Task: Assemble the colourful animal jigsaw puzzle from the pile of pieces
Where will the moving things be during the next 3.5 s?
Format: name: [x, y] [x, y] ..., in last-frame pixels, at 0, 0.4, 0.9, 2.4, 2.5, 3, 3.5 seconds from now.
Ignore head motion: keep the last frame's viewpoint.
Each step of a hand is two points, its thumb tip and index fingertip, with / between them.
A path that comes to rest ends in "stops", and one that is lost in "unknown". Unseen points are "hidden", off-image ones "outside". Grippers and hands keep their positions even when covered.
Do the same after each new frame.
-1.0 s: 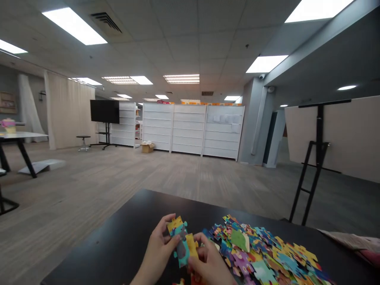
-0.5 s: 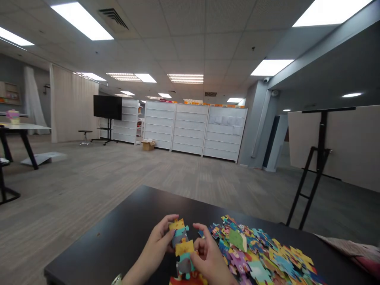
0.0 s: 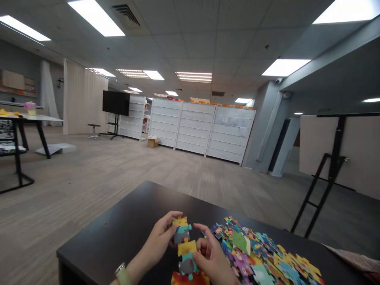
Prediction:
yellow, teal and grey edge puzzle piece: [181, 230] [180, 237] [182, 240] [182, 237] [182, 236] [159, 223] hidden
yellow, teal and grey inner puzzle piece: [188, 259] [197, 236] [195, 241] [196, 242] [197, 241] [171, 231] [160, 239]
left hand: [181, 225]/[182, 216] [180, 228]/[183, 221] [181, 231]/[185, 221] [192, 240]/[183, 229] [192, 239]/[184, 229] [168, 226]/[164, 216] [161, 254]/[165, 235]
right hand: [192, 251]/[193, 227] [201, 234]/[199, 224] [198, 239]/[195, 228] [199, 244]/[195, 231] [199, 244]/[195, 232] [203, 246]/[198, 233] [199, 251]/[194, 249]

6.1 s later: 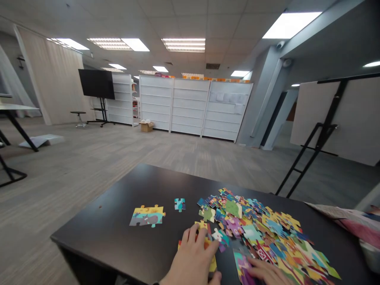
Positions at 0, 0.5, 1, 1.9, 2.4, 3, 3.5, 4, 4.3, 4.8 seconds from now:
orange and yellow animal puzzle piece: hidden hidden hidden hidden hidden hidden hidden [251, 217] [165, 200] [158, 202]
left hand: [224, 281]/[219, 244] [224, 278]/[222, 246] [227, 275]/[226, 261] [225, 269]/[232, 261] [227, 271]/[234, 264] [226, 269]/[234, 260] [228, 276]/[238, 262] [187, 239]/[185, 226] [187, 253]/[179, 222] [180, 238]/[181, 221]

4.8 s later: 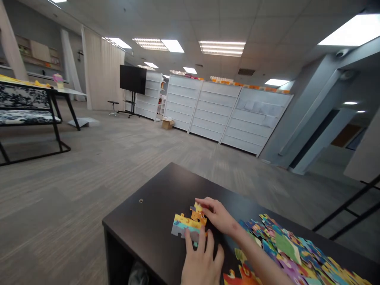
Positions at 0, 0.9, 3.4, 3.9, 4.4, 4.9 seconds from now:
yellow, orange and purple edge puzzle piece: hidden hidden hidden outside [258, 265] [185, 209]
left hand: [227, 268]/[222, 244] outside/[222, 244] outside outside outside [214, 256]/[218, 242]
right hand: [202, 208]/[193, 201] [198, 210]/[193, 200] outside outside [274, 277]/[263, 246] [189, 218]/[181, 216]

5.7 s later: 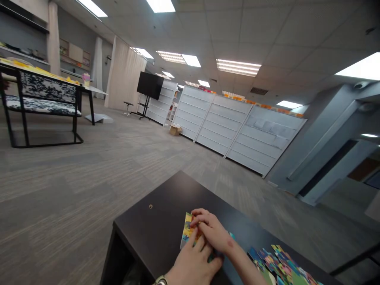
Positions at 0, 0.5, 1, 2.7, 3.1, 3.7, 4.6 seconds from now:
left hand: [218, 277]/[222, 259] [216, 275]/[219, 249] outside/[231, 260] [245, 256]/[224, 225] [248, 267]/[228, 234] [193, 228]/[199, 230] unknown
right hand: [200, 225]/[189, 229] [200, 228]/[188, 226] [191, 276]/[187, 248] unknown

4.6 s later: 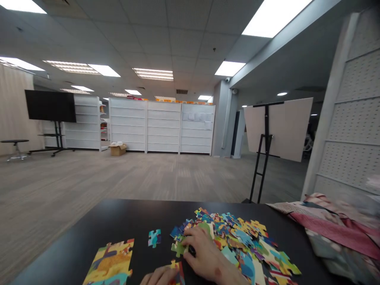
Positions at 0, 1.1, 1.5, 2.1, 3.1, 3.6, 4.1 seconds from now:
yellow and orange lion mane puzzle piece: hidden hidden [214, 219] [203, 213] [171, 277] stops
right hand: [187, 250]/[181, 246] [213, 260]/[218, 247] [213, 223]/[214, 224] [206, 216]/[202, 203] unknown

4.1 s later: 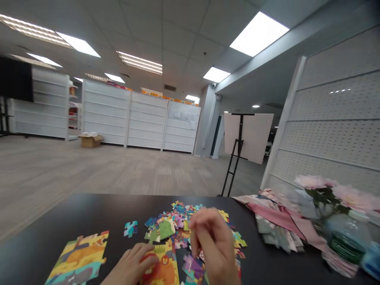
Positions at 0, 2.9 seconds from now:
left hand: [152, 284]/[159, 262] outside/[115, 249]

